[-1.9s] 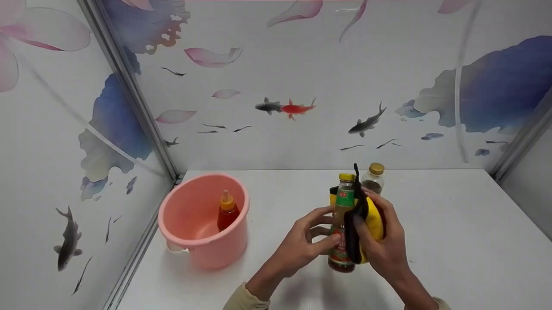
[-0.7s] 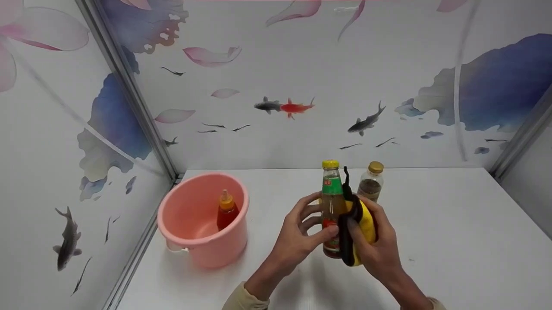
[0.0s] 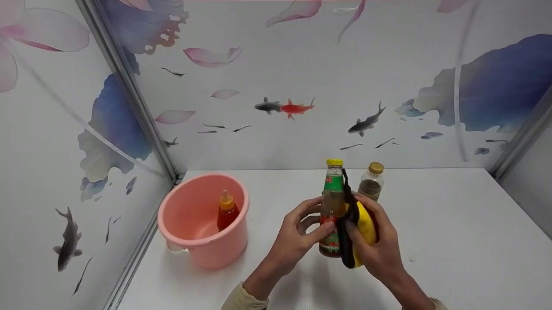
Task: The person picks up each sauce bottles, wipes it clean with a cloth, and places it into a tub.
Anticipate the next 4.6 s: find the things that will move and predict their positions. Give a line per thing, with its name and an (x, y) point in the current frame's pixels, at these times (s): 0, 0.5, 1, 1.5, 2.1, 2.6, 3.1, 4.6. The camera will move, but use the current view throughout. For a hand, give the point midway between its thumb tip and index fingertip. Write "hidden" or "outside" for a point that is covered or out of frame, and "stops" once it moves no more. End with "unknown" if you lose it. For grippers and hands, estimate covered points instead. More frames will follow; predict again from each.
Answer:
green-labeled sauce bottle with yellow cap: (333, 209) (340, 220) (345, 224) (335, 207) (330, 206) (334, 210) (337, 215) (325, 198)
yellow and black cloth: (358, 227) (365, 221) (370, 218) (360, 224) (355, 228) (358, 226) (361, 224) (351, 231)
left hand: (335, 210) (344, 221) (347, 224) (333, 210) (330, 209) (335, 212) (341, 220) (324, 205)
right hand: (354, 210) (362, 205) (366, 202) (356, 207) (351, 211) (353, 209) (356, 208) (347, 212)

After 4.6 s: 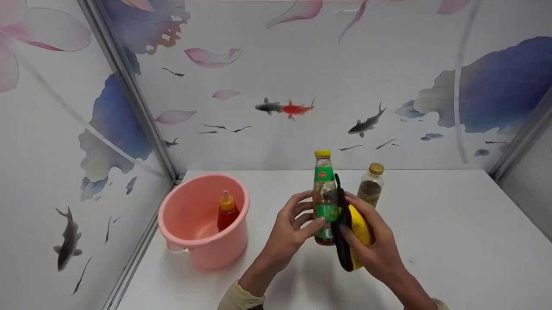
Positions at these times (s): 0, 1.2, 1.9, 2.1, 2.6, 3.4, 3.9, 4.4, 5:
green-labeled sauce bottle with yellow cap: (325, 199) (335, 218) (331, 208) (326, 203) (327, 205) (341, 223) (336, 217) (323, 201) (327, 209)
yellow and black cloth: (351, 232) (360, 224) (354, 229) (350, 233) (351, 235) (365, 223) (361, 224) (349, 233) (351, 233)
left hand: (324, 205) (339, 223) (332, 213) (327, 208) (328, 210) (342, 224) (340, 219) (326, 205) (328, 211)
right hand: (347, 213) (357, 208) (350, 212) (346, 215) (344, 216) (358, 208) (355, 209) (344, 214) (348, 213)

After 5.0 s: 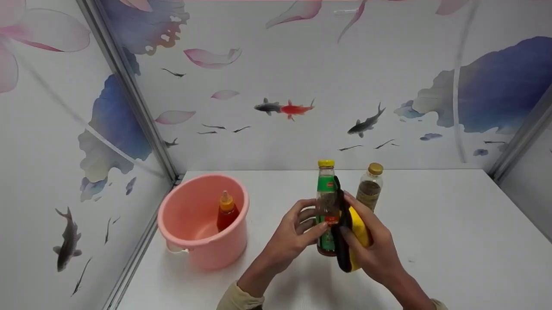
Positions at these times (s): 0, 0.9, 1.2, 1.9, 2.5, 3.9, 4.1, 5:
green-labeled sauce bottle with yellow cap: (327, 208) (337, 221) (337, 219) (323, 198) (325, 205) (337, 221) (336, 218) (324, 202)
yellow and black cloth: (350, 232) (361, 224) (362, 224) (350, 233) (350, 234) (361, 226) (360, 227) (349, 236)
left hand: (328, 211) (343, 225) (340, 223) (325, 205) (328, 209) (342, 221) (340, 218) (324, 206)
right hand: (347, 212) (357, 207) (358, 206) (346, 214) (346, 214) (357, 209) (356, 209) (344, 215)

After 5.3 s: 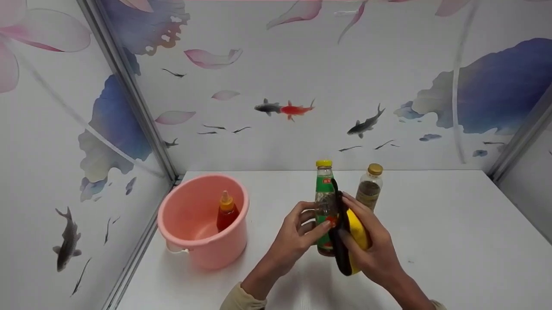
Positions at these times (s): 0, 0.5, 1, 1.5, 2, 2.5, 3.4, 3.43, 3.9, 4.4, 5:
green-labeled sauce bottle with yellow cap: (325, 208) (331, 216) (334, 221) (334, 221) (332, 216) (329, 211) (324, 203) (325, 204) (330, 210) (333, 218) (332, 211)
yellow and black cloth: (349, 235) (353, 232) (357, 229) (358, 228) (355, 230) (352, 231) (348, 234) (349, 234) (353, 231) (358, 228) (356, 228)
left hand: (330, 212) (335, 218) (341, 225) (341, 222) (336, 217) (332, 211) (324, 205) (324, 206) (329, 210) (337, 219) (331, 212)

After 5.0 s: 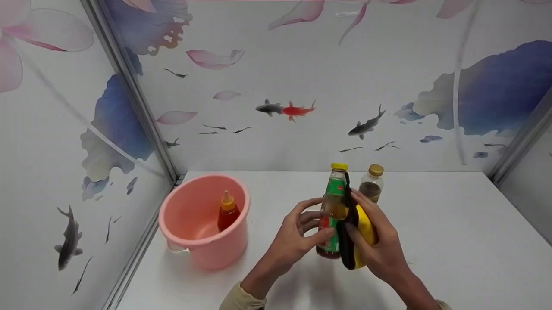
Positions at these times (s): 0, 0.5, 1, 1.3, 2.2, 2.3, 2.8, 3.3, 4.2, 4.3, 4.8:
green-labeled sauce bottle with yellow cap: (333, 212) (326, 206) (325, 202) (325, 202) (332, 216) (333, 218) (333, 216) (326, 209) (323, 204) (325, 206) (330, 215)
yellow and black cloth: (357, 229) (350, 233) (348, 235) (349, 236) (355, 229) (357, 229) (356, 230) (350, 234) (347, 236) (348, 237) (353, 232)
left hand: (332, 213) (328, 210) (323, 204) (321, 204) (335, 218) (336, 219) (335, 217) (328, 209) (321, 203) (322, 205) (333, 214)
right hand: (352, 211) (346, 214) (345, 216) (344, 217) (351, 212) (353, 211) (352, 212) (346, 214) (342, 218) (344, 217) (348, 213)

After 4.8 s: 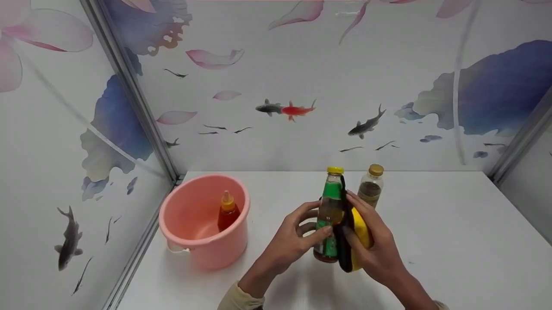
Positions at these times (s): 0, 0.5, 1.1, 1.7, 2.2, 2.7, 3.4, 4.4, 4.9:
green-labeled sauce bottle with yellow cap: (330, 215) (332, 219) (320, 204) (305, 194) (272, 186) (219, 185) (200, 199) (208, 216) (209, 217)
yellow and black cloth: (353, 232) (356, 231) (347, 238) (344, 240) (341, 241) (343, 243) stops
left hand: (333, 214) (333, 216) (322, 204) (307, 195) (275, 190) (223, 190) (207, 198) (214, 204) (214, 208)
right hand: (348, 213) (351, 211) (342, 219) (339, 222) (340, 226) (342, 228) stops

